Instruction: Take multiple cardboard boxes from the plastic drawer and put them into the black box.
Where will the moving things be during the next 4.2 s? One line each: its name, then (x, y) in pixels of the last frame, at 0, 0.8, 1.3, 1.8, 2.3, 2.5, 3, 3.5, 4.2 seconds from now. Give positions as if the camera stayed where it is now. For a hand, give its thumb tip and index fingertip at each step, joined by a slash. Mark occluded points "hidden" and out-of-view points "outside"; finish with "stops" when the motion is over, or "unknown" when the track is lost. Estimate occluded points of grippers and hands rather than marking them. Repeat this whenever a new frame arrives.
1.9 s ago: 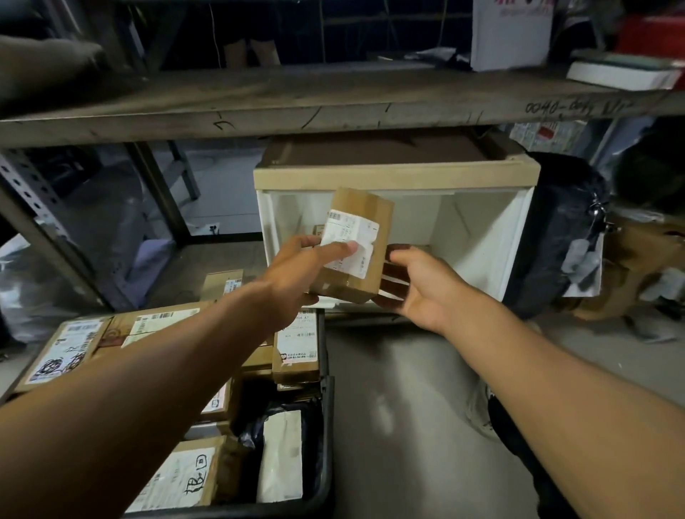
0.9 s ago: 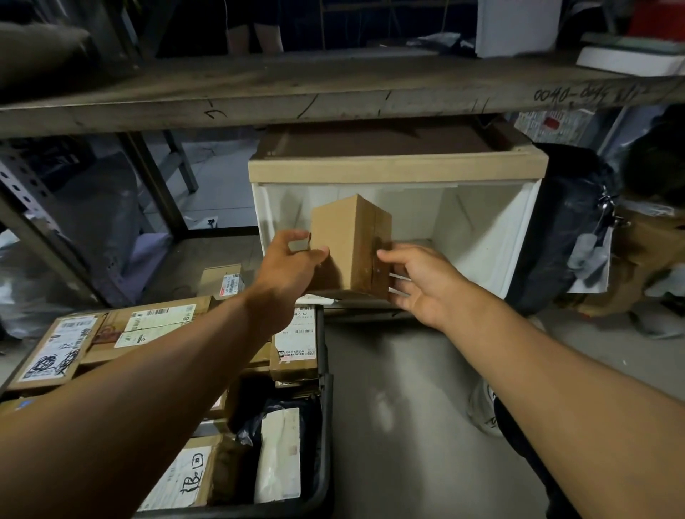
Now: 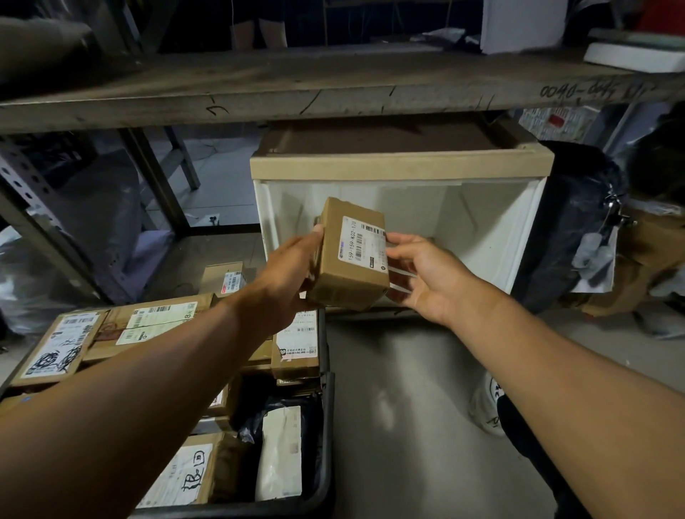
brown cardboard box with white barcode label: (350, 254) (365, 260) (340, 257) (200, 322) (148, 374) (147, 374) (166, 390) stops
left hand: (323, 232)/(330, 241) (324, 225)/(336, 243) (311, 243)/(312, 246) (166, 308)/(173, 312) (122, 371)/(124, 366) (125, 363)/(128, 359) (152, 342)/(133, 314) (229, 334)/(218, 293) (364, 266)/(359, 250)
right hand: (385, 254)/(380, 235) (390, 233)/(389, 241) (378, 244)/(379, 245) (239, 306)/(245, 305) (176, 362)/(187, 360) (175, 356)/(189, 351) (211, 342)/(230, 322) (279, 320)/(291, 286) (373, 261)/(388, 245)

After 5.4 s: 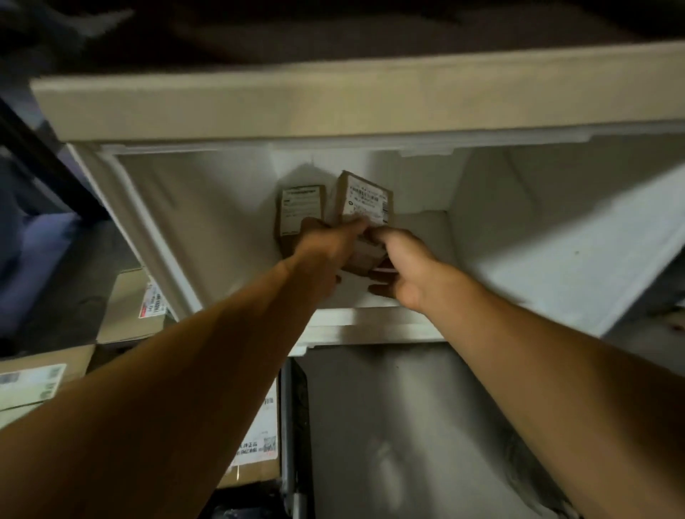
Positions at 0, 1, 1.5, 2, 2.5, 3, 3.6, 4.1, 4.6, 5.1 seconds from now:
labelled cardboard box with red-printed tape: (363, 217) (292, 277) (302, 247) (294, 246) (292, 266) (286, 271) (297, 284) (276, 284) (318, 317) (311, 277)
left hand: (368, 214)/(354, 221) (47, 211)/(153, 251) (62, 225)/(172, 250) (76, 230)/(152, 268) (32, 243)/(161, 264) (90, 246)/(177, 259) (197, 317)/(177, 303) (168, 316)/(206, 281) (284, 480)/(303, 374) (186, 355)/(236, 330)
right hand: (364, 230)/(358, 237) (378, 219)/(366, 256) (399, 325)/(388, 289) (393, 225)/(388, 261) (433, 318)/(390, 286) (409, 302)/(403, 302) (379, 260)/(361, 262) (331, 305)/(309, 296) (344, 270)/(332, 248) (371, 262)/(363, 257)

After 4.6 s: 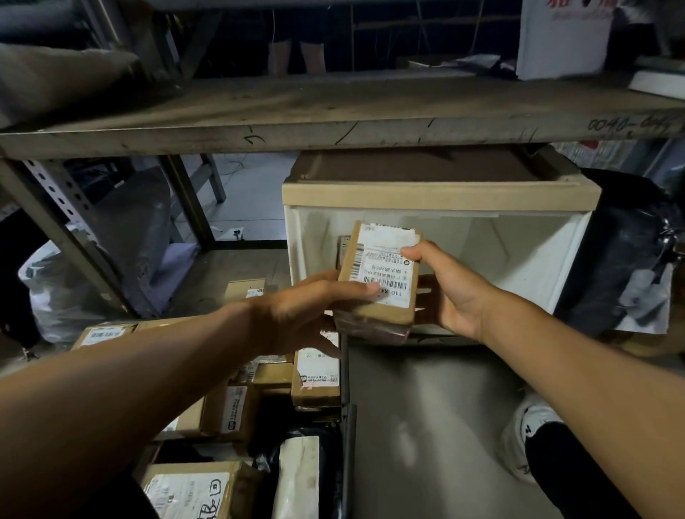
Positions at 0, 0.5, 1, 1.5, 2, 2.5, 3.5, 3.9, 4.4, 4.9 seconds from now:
labelled cardboard box with red-printed tape: (379, 280) (377, 264) (361, 278) (328, 290) (196, 427) (148, 501) (160, 475) (159, 473) (169, 479) (168, 469)
left hand: (380, 290)/(378, 287) (359, 259)/(353, 272) (333, 248)/(338, 266) (317, 287)/(313, 286) (179, 418)/(169, 413) (130, 484)/(125, 482) (145, 454)/(150, 442) (141, 455)/(146, 445) (152, 467)/(159, 446) (135, 442)/(116, 443)
right hand: (395, 252)/(388, 251) (404, 251)/(400, 255) (386, 269)/(371, 279) (355, 278)/(343, 286) (217, 429)/(220, 428) (171, 493)/(179, 471) (161, 470)/(207, 429) (173, 466)/(198, 432) (184, 475)/(226, 431) (193, 436)/(226, 392)

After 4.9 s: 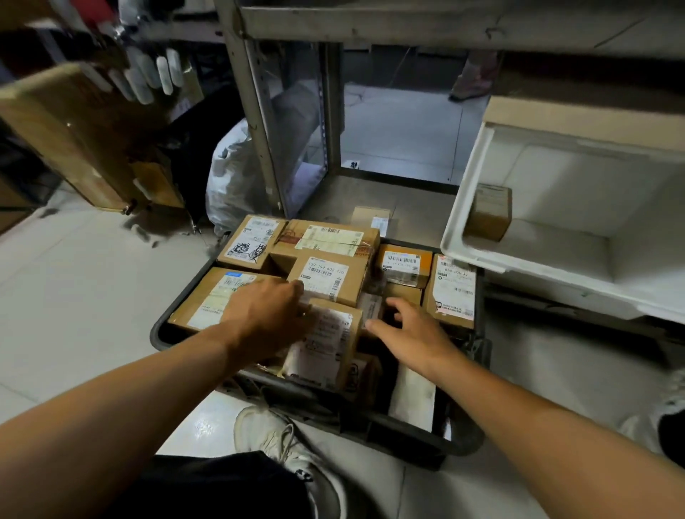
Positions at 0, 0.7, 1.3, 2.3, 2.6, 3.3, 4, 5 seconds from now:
taped cardboard box with large white label: (490, 212) (490, 212) (499, 201) (582, 197) (573, 206) (543, 178) (543, 171) (541, 193)
left hand: (321, 306)/(302, 303) (543, 260)/(541, 220) (508, 207)/(489, 194) (605, 183)/(581, 185) (615, 204)/(555, 190) (534, 185)/(524, 191) (529, 157)/(524, 174) (516, 172)/(508, 164)
right hand: (365, 316)/(383, 292) (550, 252)/(571, 232) (502, 209)/(508, 213) (626, 180)/(593, 197) (609, 199)/(585, 209) (579, 188)/(560, 196) (596, 182)/(574, 186) (582, 198)/(579, 190)

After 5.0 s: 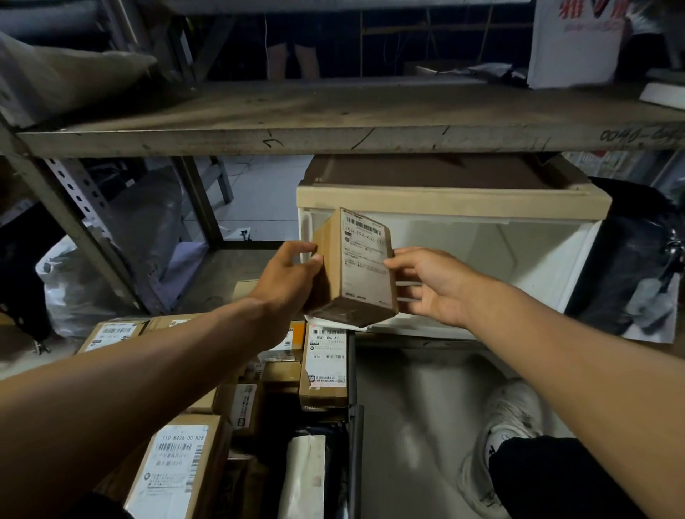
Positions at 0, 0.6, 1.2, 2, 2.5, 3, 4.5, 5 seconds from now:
taped cardboard box with large white label: (351, 268) (358, 279) (350, 270) (352, 277) (358, 264) (342, 261) (75, 358) (71, 353)
left hand: (318, 256)/(318, 246) (346, 261)/(352, 273) (323, 244)/(328, 257) (347, 274)/(347, 269) (335, 263)/(339, 267) (325, 245)/(320, 255) (37, 359)/(43, 353) (33, 357)/(35, 354)
right hand: (383, 267)/(379, 260) (377, 242)/(376, 256) (378, 240)/(369, 254) (365, 264)/(359, 272) (388, 244)/(381, 251) (370, 248)/(360, 255) (95, 348)/(93, 346) (70, 370)/(98, 342)

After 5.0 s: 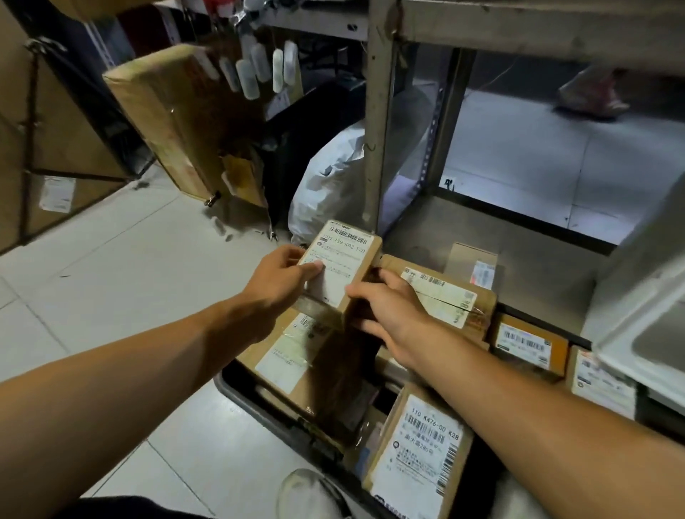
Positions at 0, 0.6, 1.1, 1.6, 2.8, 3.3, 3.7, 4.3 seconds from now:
taped cardboard box with large white label: (336, 271) (338, 264) (330, 252) stops
flat cardboard box with small red-and-white sticker: (471, 268) (471, 268) (471, 268) (471, 268) (501, 220) (608, 219) (658, 216) (627, 228)
left hand: (318, 265)/(315, 261) (325, 255)/(314, 241) (470, 297)/(447, 237) (526, 279)/(497, 250) (490, 238)/(484, 237) (599, 238)/(560, 197) outside/(612, 202) (628, 223)/(593, 209)
right hand: (346, 294)/(361, 270) (345, 276)/(372, 254) (494, 325)/(505, 288) (531, 294)/(541, 270) (510, 242)/(513, 240) (649, 247)/(637, 237) outside/(668, 231) (684, 218)/(671, 229)

